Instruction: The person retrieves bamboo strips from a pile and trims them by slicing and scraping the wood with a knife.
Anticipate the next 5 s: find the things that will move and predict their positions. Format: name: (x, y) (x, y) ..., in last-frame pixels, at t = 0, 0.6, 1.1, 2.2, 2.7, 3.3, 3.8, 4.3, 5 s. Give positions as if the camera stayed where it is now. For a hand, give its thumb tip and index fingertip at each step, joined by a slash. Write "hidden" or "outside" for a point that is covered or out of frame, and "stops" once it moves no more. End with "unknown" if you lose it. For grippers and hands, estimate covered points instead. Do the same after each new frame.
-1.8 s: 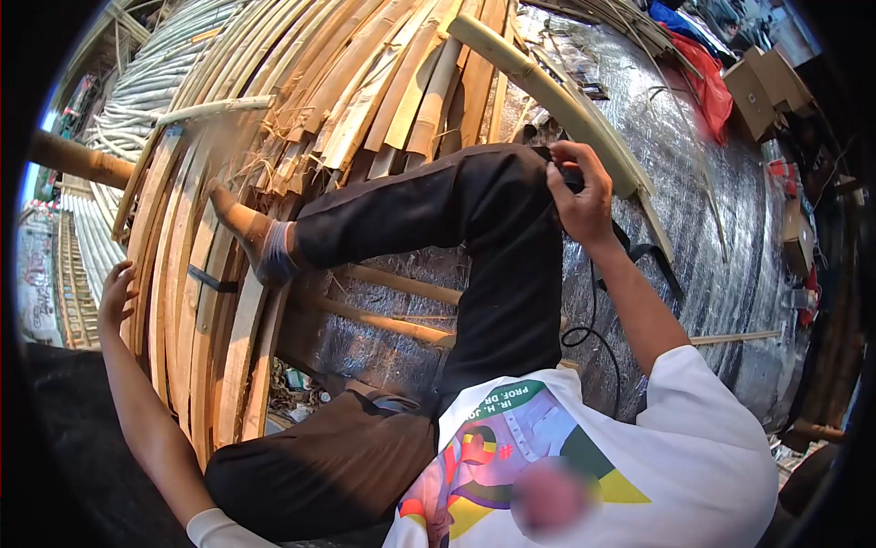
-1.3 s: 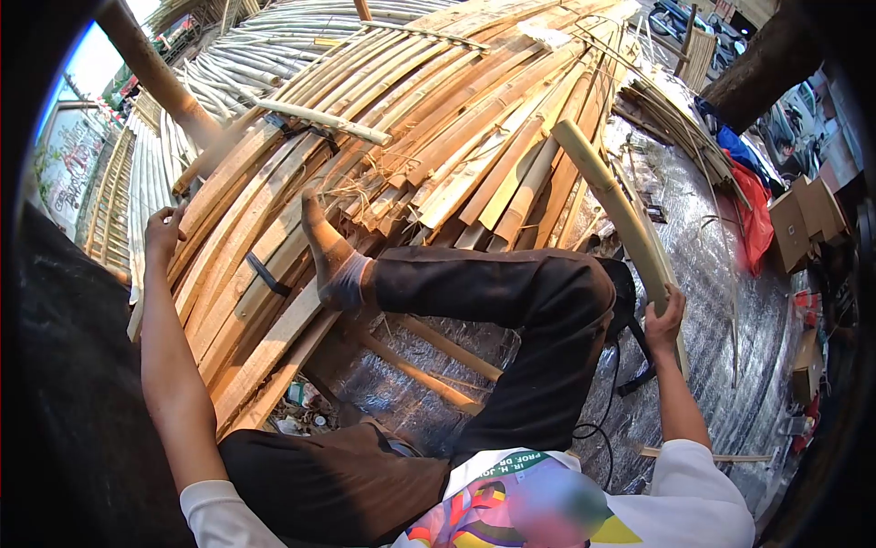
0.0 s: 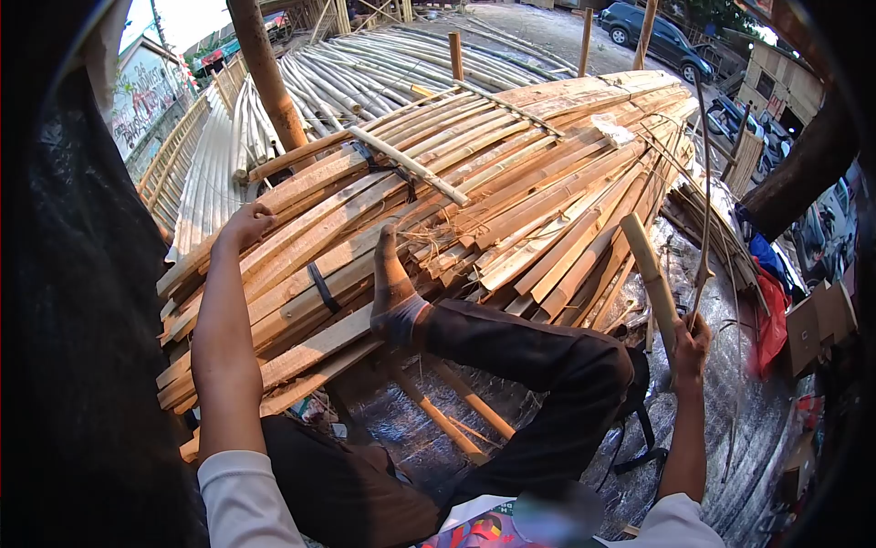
flat bamboo strip: (705, 226) (362, 250) (356, 266) (320, 306) (334, 292) (323, 277) (236, 268) (221, 247) (162, 328)
left hand: (274, 220)/(269, 219) (268, 134)/(313, 139) (286, 115)/(289, 130) (291, 123)/(306, 140) (294, 123)/(296, 134) (315, 109)/(308, 118) (224, 149)/(222, 142) (221, 125)/(217, 119) (144, 228)/(140, 229)
right hand: (676, 317)/(681, 327) (396, 304)/(405, 333) (385, 312)/(382, 327) (328, 355)/(340, 376) (347, 344)/(364, 362) (345, 336)/(367, 351) (566, 325)/(570, 311) (623, 428)/(628, 420) (630, 326)/(626, 322)

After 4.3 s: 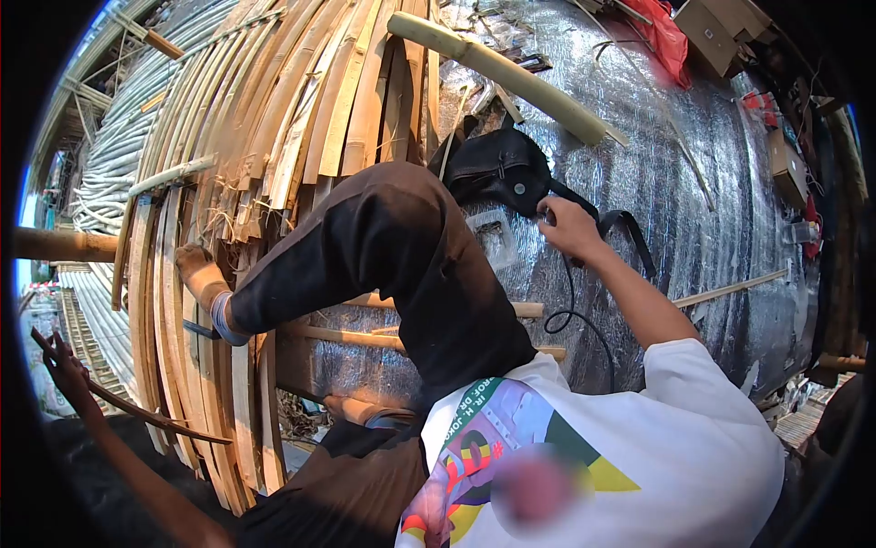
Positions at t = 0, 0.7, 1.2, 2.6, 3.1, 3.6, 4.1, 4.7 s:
flat bamboo strip: (120, 403) (163, 488) (157, 483) (101, 426) (96, 432) (104, 447) (111, 456) (114, 452)
long-bladed knife: hidden hidden (487, 139) (170, 364) (164, 385) (166, 390) (161, 391) (126, 405)
left hand: (56, 337)/(54, 334) (99, 449)/(100, 451) (88, 439)/(90, 444) unknown
right hand: (542, 222)/(543, 209) (481, 111)/(475, 109) (524, 127)/(506, 122) (241, 400)/(240, 384) (223, 403)/(217, 392) (223, 398)/(220, 387) (216, 392)/(213, 383) (172, 409)/(166, 403)

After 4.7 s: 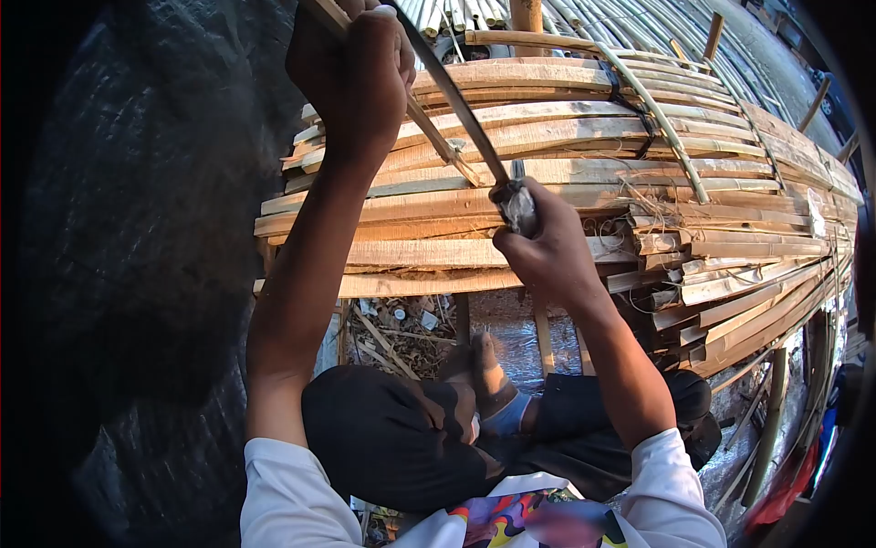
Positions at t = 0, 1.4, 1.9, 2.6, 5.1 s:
flat bamboo strip: (408, 104) (373, 77) (391, 67) (415, 64) hidden
long-bladed knife: (468, 121) (491, 98) (539, 101) (489, 166) hidden
left hand: (383, 8)/(364, 33) outside outside outside unknown
right hand: (505, 232)/(505, 214) (508, 222)/(516, 199) (540, 231)/(544, 208) (512, 263)/(517, 248) unknown

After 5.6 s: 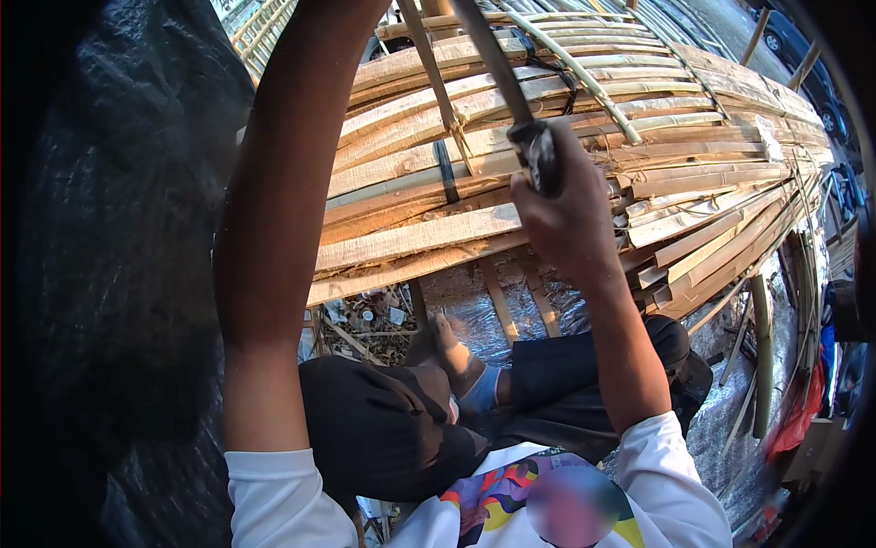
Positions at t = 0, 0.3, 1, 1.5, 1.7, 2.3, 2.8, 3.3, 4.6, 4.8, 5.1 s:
flat bamboo strip: hidden hidden (379, 47) (341, 89) (364, 75) (396, 74) (381, 79) (371, 80) (443, 60) (446, 73) (444, 72)
long-bladed knife: hidden hidden (443, 137) (449, 149) (457, 132) (447, 105) (453, 94) (491, 78) (515, 100) (491, 129) (550, 95)

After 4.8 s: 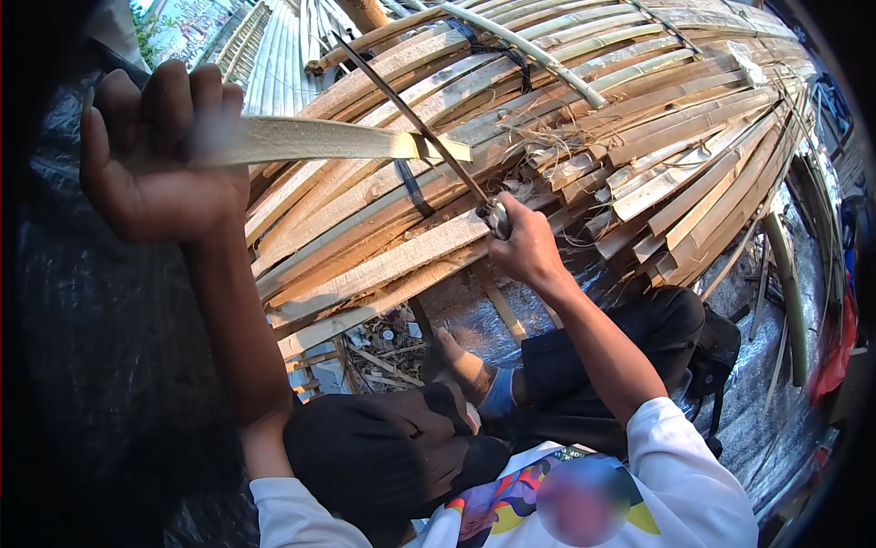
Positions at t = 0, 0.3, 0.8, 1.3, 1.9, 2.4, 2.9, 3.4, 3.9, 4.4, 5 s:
flat bamboo strip: (301, 138) (287, 147) (294, 134) (302, 125) (284, 159) (273, 164) (304, 155) (315, 157) (324, 144) (330, 142) (334, 139)
long-bladed knife: (431, 140) (466, 91) (489, 80) (485, 113) (447, 106) (465, 117) (469, 140) (477, 151) (448, 131) (433, 125) (460, 121)
left hand: (87, 119)/(132, 145) (92, 129)/(131, 156) (117, 86)/(139, 142) (132, 81)/(139, 140) (132, 137)/(134, 181) (129, 124)/(137, 175) (118, 145)/(134, 186) (91, 198)/(131, 204) (80, 205)/(135, 198) (118, 143)/(151, 212) (90, 188)/(156, 206)
right hand: (498, 230)/(502, 214) (485, 211)/(490, 190) (501, 191)/(508, 180) (506, 216)/(511, 200) (493, 206)/(500, 190) (513, 218)/(519, 204) (517, 227)/(518, 207) (518, 232)/(517, 212) (500, 226)/(502, 210) (501, 216)/(498, 199) (523, 214)/(522, 200)

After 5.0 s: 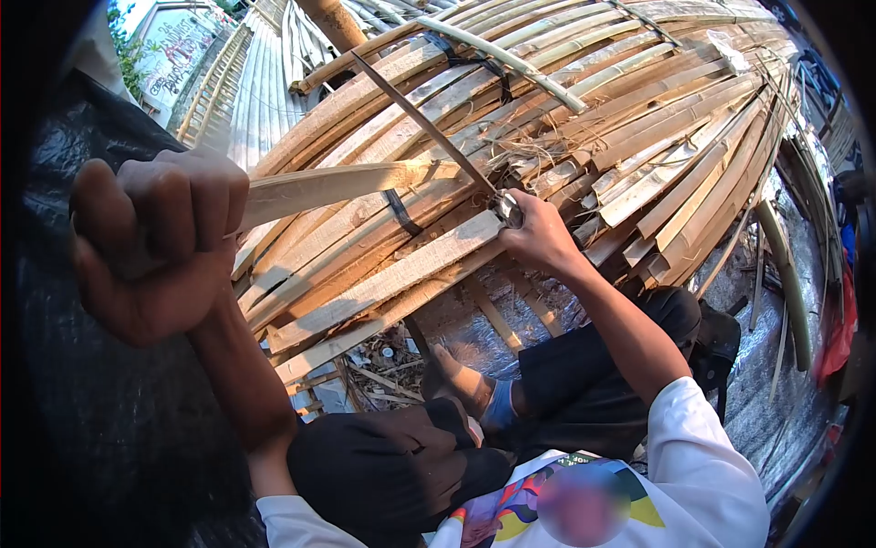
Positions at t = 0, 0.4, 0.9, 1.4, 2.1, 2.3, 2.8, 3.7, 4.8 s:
flat bamboo strip: (294, 192) (296, 189) (290, 178) (284, 187) (299, 181) (306, 178) (297, 184) (285, 185) (283, 190)
long-bladed knife: (438, 140) (438, 119) (463, 102) (446, 121) (441, 142) (469, 172) (475, 195) (471, 209) (476, 205)
left hand: (76, 267)/(138, 269) (79, 264)/(137, 266) (81, 240)/(129, 248) (80, 237)/(130, 252) (75, 232)/(124, 243) (79, 216)/(123, 230) (88, 202)/(121, 221) (100, 185)/(126, 218) (99, 199)/(128, 225)
right hand: (508, 229)/(506, 215) (483, 222)/(484, 210) (489, 215)/(491, 203) (487, 221)/(488, 208) (496, 241)/(497, 224) (512, 256)/(514, 240) (510, 280)/(513, 266) (507, 289)/(515, 270) (510, 294)/(517, 277)

